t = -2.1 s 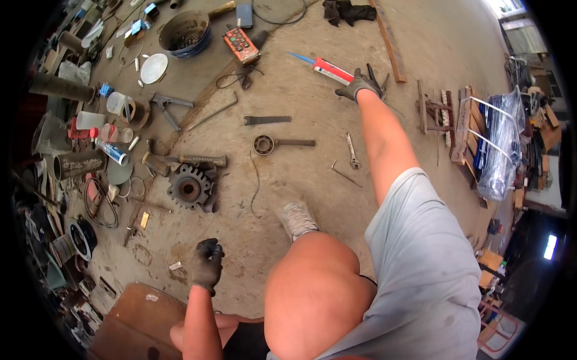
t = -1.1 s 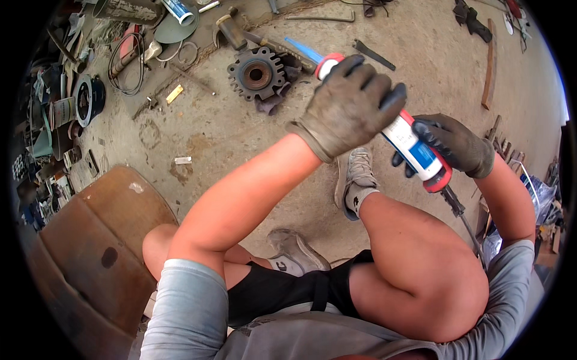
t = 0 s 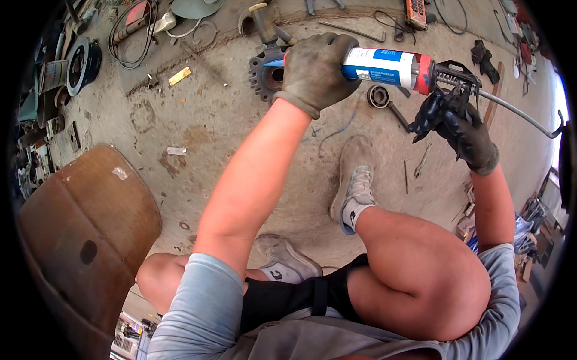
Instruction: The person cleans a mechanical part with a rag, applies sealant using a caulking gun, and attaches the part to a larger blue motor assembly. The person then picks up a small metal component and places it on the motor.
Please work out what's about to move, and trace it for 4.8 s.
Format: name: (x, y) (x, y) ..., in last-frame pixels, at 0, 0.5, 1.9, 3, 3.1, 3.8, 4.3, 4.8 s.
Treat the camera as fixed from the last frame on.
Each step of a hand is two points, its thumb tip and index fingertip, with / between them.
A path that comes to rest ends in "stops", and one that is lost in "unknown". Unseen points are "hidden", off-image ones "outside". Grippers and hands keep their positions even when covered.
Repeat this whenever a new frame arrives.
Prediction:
red caulking gun with sealant tube: (397, 68) (393, 39) (412, 67) (401, 136) (400, 138) (401, 138) (406, 149) (343, 165)
left hand: (355, 67)/(355, 46) (353, 52)/(345, 26) (371, 65)/(371, 46) (370, 118)/(378, 106) (369, 120)/(377, 108) (368, 122)/(378, 108) (375, 118)/(387, 101) (330, 136)/(344, 122)
right hand: (447, 113)/(431, 104) (456, 67)/(445, 80) (466, 97)/(447, 109) (427, 178)/(412, 171) (428, 180)/(410, 173) (451, 188)/(414, 166) (410, 229)/(412, 180) (381, 242)/(380, 210)

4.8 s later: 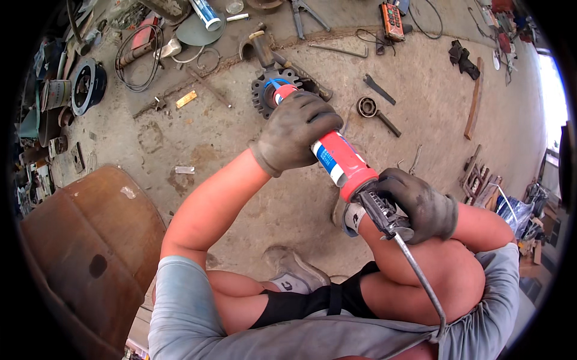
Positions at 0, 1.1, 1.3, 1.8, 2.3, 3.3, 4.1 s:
red caulking gun with sealant tube: (342, 162) (323, 160) (322, 161) (321, 163) (322, 166) (334, 176) (347, 179)
left hand: (328, 140)/(338, 125) (317, 139)/(321, 123) (315, 140)/(319, 125) (313, 144)/(317, 128) (315, 145)/(318, 130) (321, 156)/(326, 140) (332, 160)/(339, 145)
right hand: (383, 226)/(378, 196) (372, 220)/(365, 195) (372, 221)/(364, 196) (370, 222)/(363, 199) (371, 224)/(365, 201) (379, 225)/(373, 203) (389, 226)/(383, 206)

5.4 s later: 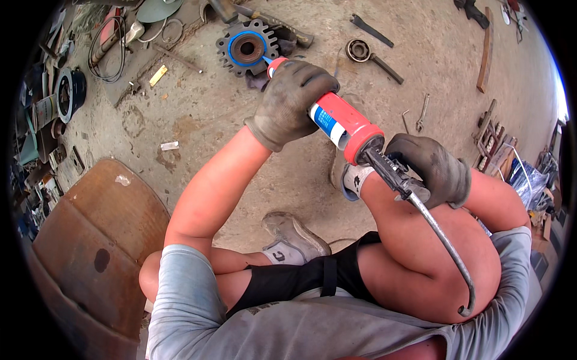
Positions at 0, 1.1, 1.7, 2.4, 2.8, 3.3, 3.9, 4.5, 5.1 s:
red caulking gun with sealant tube: (347, 128) (355, 123) (353, 130) (351, 130) (375, 103) (335, 75) (418, 78) (461, 33) (444, 21)
left hand: (329, 108)/(337, 87) (335, 102)/(343, 82) (327, 110)/(337, 90) (323, 109)/(331, 90) (331, 97)/(339, 85) (291, 90)/(298, 64) (368, 131)/(388, 81) (185, 186)/(165, 158) (197, 235)/(161, 207)
right hand: (393, 194)/(394, 165) (414, 205)/(395, 149) (413, 206)/(395, 147) (413, 181)/(414, 147) (460, 133)/(442, 127) (429, 137)/(418, 120) (408, 91)/(416, 69) (439, 30)/(447, 37) outside

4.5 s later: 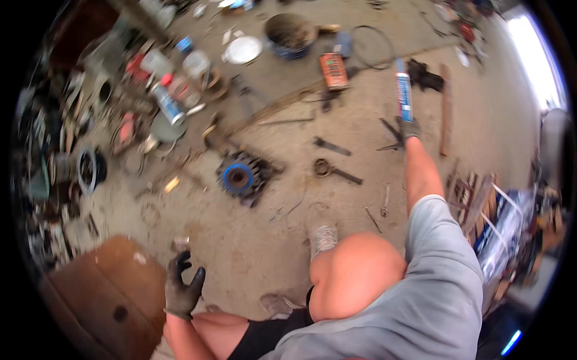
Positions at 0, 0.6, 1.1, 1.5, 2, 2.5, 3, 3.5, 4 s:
red caulking gun with sealant tube: (407, 112) (387, 112) (387, 112) (387, 112) (387, 112) hidden hidden hidden hidden
finned metal bearing cover with oil cup: (237, 175) (237, 175) (236, 187) (238, 192) (232, 316) hidden hidden hidden hidden
left hand: (199, 276)/(183, 257) (209, 306)/(184, 288) (222, 316)/(197, 297) (237, 326)/(211, 305) (286, 333)/(281, 316) unknown
right hand: (388, 116)/(397, 118) (226, 123)/(231, 122) (221, 179)/(214, 167) (228, 191)/(225, 180) unknown

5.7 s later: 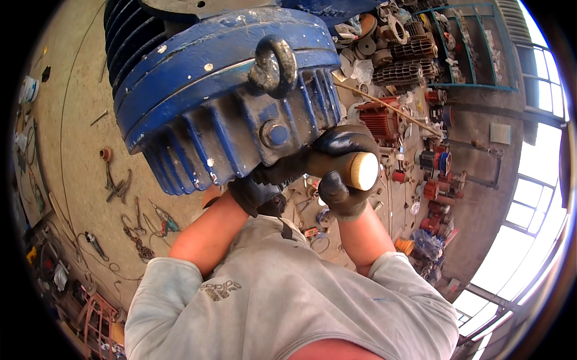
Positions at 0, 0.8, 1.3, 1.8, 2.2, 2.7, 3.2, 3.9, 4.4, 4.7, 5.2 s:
finned metal bearing cover with oil cup: (287, 169) (287, 169) (289, 165) (289, 165) (288, 163) (280, 155) (275, 158) (292, 151) (276, 144) (279, 145) (281, 146)
left hand: (310, 160)/(316, 131) (280, 140)/(299, 122) (320, 164)/(318, 128) (294, 152)/(298, 125) (304, 155)/(307, 129) (303, 148)/(301, 114) (227, 173)/(258, 154) (249, 140)/(252, 125) (272, 211)/(246, 192) (268, 158)/(283, 157) (245, 133)/(290, 176)
right hand: (317, 175)/(334, 144) (311, 191)/(330, 153) (353, 171)/(346, 133) (314, 187)/(330, 139) (316, 167)/(347, 131) (307, 168)/(346, 116) (315, 185)/(325, 132) (345, 172)/(342, 135) (283, 157)/(326, 138) (278, 140)/(320, 125) (266, 140)/(335, 146)

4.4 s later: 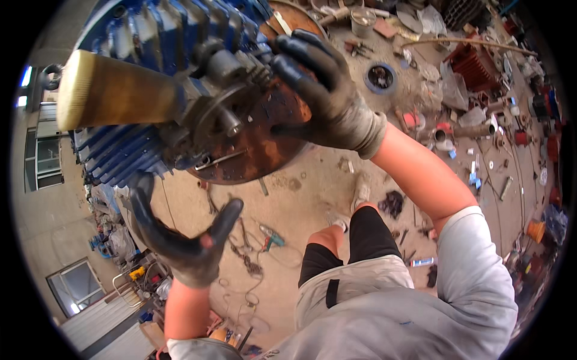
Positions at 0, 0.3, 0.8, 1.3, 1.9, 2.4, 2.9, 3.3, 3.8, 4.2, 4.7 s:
left hand: (235, 207)/(143, 175) (240, 132)/(149, 117) (213, 114)/(171, 140) (202, 110)/(166, 134) (209, 111)/(163, 121) (199, 112)/(164, 122) (203, 113)/(165, 124) (207, 116)/(166, 126) (201, 117)/(167, 124) (196, 115)/(162, 130) (197, 116)/(167, 128)
right hand: (283, 126)/(274, 59) (264, 106)/(230, 46) (243, 112)/(232, 55) (241, 105)/(224, 55) (249, 95)/(208, 54) (244, 93)/(205, 63) (245, 96)/(204, 60) (247, 99)/(206, 62) (245, 96)/(210, 62) (243, 90)/(205, 68) (240, 87)/(205, 68)

